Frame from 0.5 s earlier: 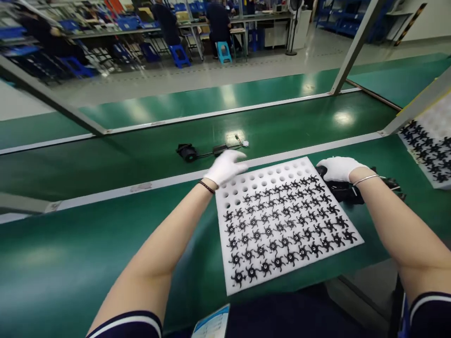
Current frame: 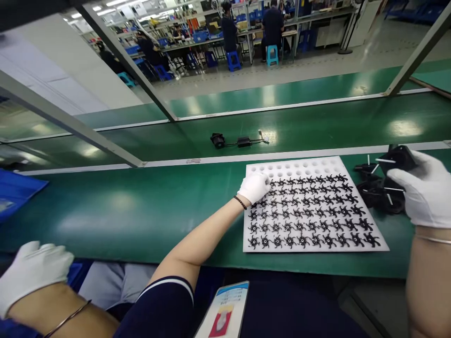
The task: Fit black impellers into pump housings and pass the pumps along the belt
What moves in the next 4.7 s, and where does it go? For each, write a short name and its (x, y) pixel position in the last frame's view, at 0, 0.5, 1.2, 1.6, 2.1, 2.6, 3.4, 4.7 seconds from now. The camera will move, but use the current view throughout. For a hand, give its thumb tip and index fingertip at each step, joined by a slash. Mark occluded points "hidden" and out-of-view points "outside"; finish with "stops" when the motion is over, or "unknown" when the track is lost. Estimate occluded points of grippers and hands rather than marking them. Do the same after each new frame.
black pump housing: (399, 161) (338, 184) (310, 175) (298, 179) (323, 173) (297, 179) (316, 192) (285, 217)
black impeller: (268, 182) (278, 188) (291, 214) (284, 213) (276, 212) (285, 222) (255, 207) (262, 219)
left hand: (268, 185)/(268, 187) (273, 186)/(272, 187) (289, 226)/(292, 218) (278, 205)/(285, 212) (269, 204)/(281, 212) (283, 228)/(282, 215) (257, 212)/(258, 198) (264, 228)/(267, 216)
right hand: (389, 172)/(399, 149) (354, 188)/(336, 181) (318, 176)/(308, 185) (308, 182)/(290, 187) (334, 175)/(314, 172) (311, 177)/(296, 186) (317, 198)/(312, 182) (270, 239)/(285, 191)

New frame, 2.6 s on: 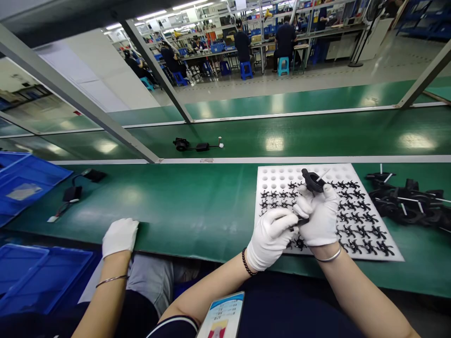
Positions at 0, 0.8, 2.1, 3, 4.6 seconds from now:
black pump housing: (313, 181) (327, 195) (298, 215) (305, 202) (319, 208)
black impeller: (300, 222) (269, 206) (277, 216) (304, 200) hidden
left hand: (296, 228)/(297, 214) (270, 211)/(272, 198) (279, 225)/(282, 214) (287, 211)/(284, 180) (307, 208)/(308, 196)
right hand: (327, 180)/(311, 187) (332, 200)/(329, 184) (284, 237)/(301, 192) (308, 194)/(293, 194) (324, 206)/(313, 193)

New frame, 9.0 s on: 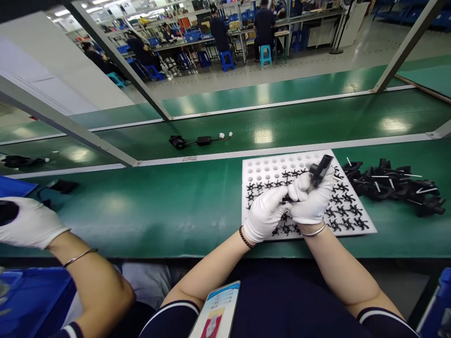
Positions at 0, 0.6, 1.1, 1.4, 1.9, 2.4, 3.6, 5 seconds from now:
black pump housing: (320, 171) (335, 159) (300, 168) (313, 161) (312, 170) (293, 166) (294, 176) (298, 199)
black impeller: (288, 198) (282, 199) (290, 204) (289, 205) (279, 194) (278, 197) (278, 206) (274, 200)
left hand: (290, 204)/(291, 190) (279, 194)/(286, 204) (278, 197)/(292, 216) (282, 200)/(293, 217) (277, 197)/(275, 195) (269, 196)/(285, 198) (289, 213)/(277, 189) (276, 207)/(275, 196)
right hand: (328, 162)/(310, 175) (343, 149)/(323, 157) (305, 163)/(290, 169) (316, 156)/(301, 159) (310, 177)/(319, 161) (288, 170)/(299, 155) (304, 170)/(294, 167) (288, 213)/(291, 185)

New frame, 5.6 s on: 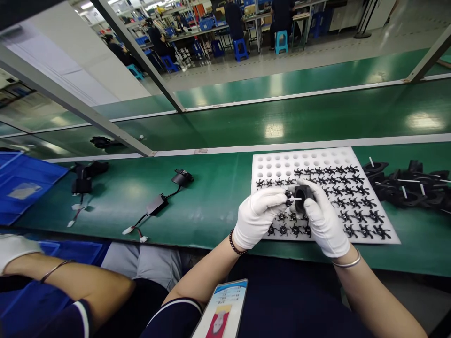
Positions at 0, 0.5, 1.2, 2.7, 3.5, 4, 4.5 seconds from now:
black pump housing: (303, 199) (299, 198) (318, 182) (171, 50) (182, 130) stops
black impeller: (289, 198) (299, 194) (318, 178) hidden hidden hidden hidden
black pump motor with cable: (183, 177) (183, 177) (183, 177) (178, 81) (240, 125) stops
left hand: (286, 205)/(285, 198) (293, 214)/(275, 177) (227, 181)/(228, 170) (198, 79)/(184, 56) (259, 128)/(242, 118) (293, 174)/(294, 173) unknown
right hand: (304, 198)/(300, 179) (309, 189)/(292, 186) (324, 175)/(312, 172) (218, 158)/(223, 145) (357, 146)/(356, 136) unknown

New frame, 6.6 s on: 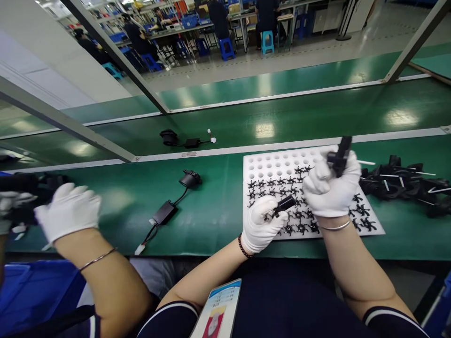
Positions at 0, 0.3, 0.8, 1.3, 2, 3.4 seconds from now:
black pump housing: (340, 157) (312, 168) (300, 171) (315, 179) (310, 198) (315, 180)
black impeller: (283, 205) (285, 206) (279, 206) (275, 190) (279, 200) (315, 177)
left hand: (286, 211)/(273, 202) (290, 216)/(282, 202) (288, 215)/(284, 197) (279, 194)/(283, 183) (275, 201)/(278, 193) (273, 225)/(268, 195)
right hand: (345, 150)/(326, 157) (322, 162)/(304, 167) (303, 165)/(294, 169) (316, 182)/(313, 168) (295, 219)/(314, 187) (324, 169)/(310, 171)

